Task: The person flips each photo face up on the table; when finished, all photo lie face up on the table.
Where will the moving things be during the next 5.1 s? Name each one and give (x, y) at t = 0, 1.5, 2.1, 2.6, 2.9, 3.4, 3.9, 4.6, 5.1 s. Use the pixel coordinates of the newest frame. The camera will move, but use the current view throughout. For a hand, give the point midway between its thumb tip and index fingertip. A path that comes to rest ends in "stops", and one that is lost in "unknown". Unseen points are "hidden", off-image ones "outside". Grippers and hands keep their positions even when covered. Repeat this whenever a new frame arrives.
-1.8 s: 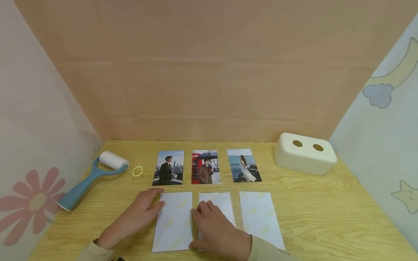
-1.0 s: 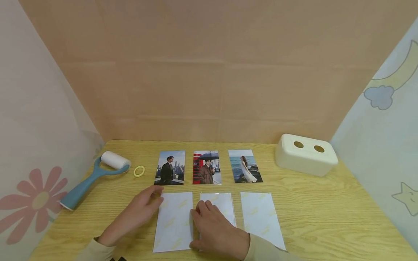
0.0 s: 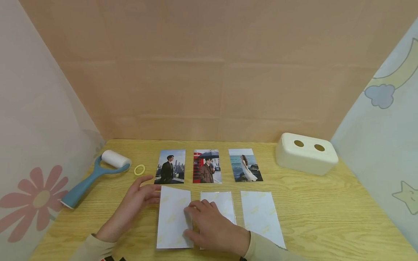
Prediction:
photo of woman among autumn trees: (175, 217) (187, 216) (188, 214) (188, 209) (188, 206) (187, 202) (187, 203) (170, 206) (163, 212)
left hand: (154, 183) (177, 199) (177, 199) (173, 197) (172, 195) (166, 192) (165, 192) (159, 190) (156, 193)
right hand: (185, 227) (187, 203) (192, 201) (196, 193) (198, 192) (201, 189) (206, 193) (190, 208) (181, 214)

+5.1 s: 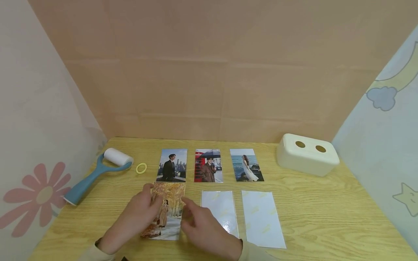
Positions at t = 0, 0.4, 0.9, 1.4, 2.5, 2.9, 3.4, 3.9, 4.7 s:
left hand: (158, 191) (157, 192) (156, 193) (157, 195) (168, 190) (184, 188) (200, 192) (205, 195) (207, 195)
right hand: (183, 212) (181, 217) (181, 220) (181, 221) (188, 208) (201, 203) (226, 209) (236, 220) (238, 232)

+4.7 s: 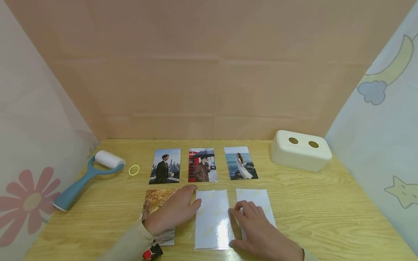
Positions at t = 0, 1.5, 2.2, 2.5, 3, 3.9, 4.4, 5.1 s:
photo of man holding vinyl record: (213, 218) (212, 217) (216, 217) (217, 216) (217, 215) (218, 207) (220, 204) (215, 203)
left hand: (201, 195) (197, 184) (199, 189) (203, 196) (207, 202) (207, 197) (202, 192) (195, 185)
right hand: (232, 231) (225, 226) (221, 211) (220, 211) (219, 210) (229, 195) (233, 193) (234, 196)

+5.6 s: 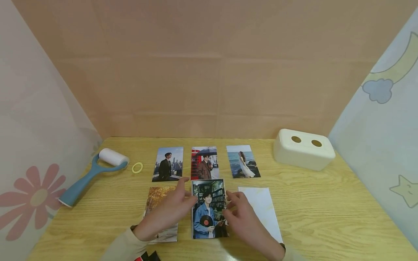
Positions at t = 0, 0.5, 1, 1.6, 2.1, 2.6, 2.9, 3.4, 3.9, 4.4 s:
left hand: (196, 187) (194, 187) (196, 190) (198, 193) (197, 192) (199, 196) (204, 196) (221, 196) (233, 195) (243, 195)
right hand: (227, 203) (224, 207) (222, 211) (221, 212) (222, 213) (222, 211) (223, 209) (233, 204) (254, 209) (270, 215)

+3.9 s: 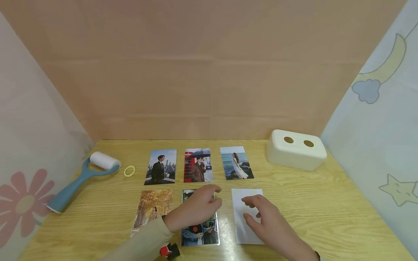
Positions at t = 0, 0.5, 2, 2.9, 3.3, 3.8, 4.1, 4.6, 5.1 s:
photo of woman in white sweater by window: (251, 215) (251, 215) (251, 215) (254, 214) (254, 213) (257, 213) (257, 211) (258, 210) (259, 207)
left hand: (226, 197) (235, 197) (239, 191) (238, 185) (238, 183) (241, 188) (244, 193) (247, 201) (250, 200)
right hand: (246, 210) (262, 217) (269, 229) (266, 222) (265, 220) (264, 213) (263, 208) (262, 204) (267, 201)

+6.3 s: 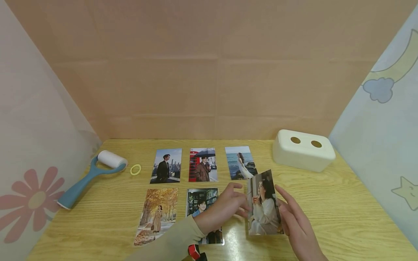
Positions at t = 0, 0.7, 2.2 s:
photo of woman in white sweater by window: (265, 204) (264, 204) (253, 214)
left hand: (249, 196) (245, 192) (240, 200)
right hand: (284, 197) (286, 198) (273, 214)

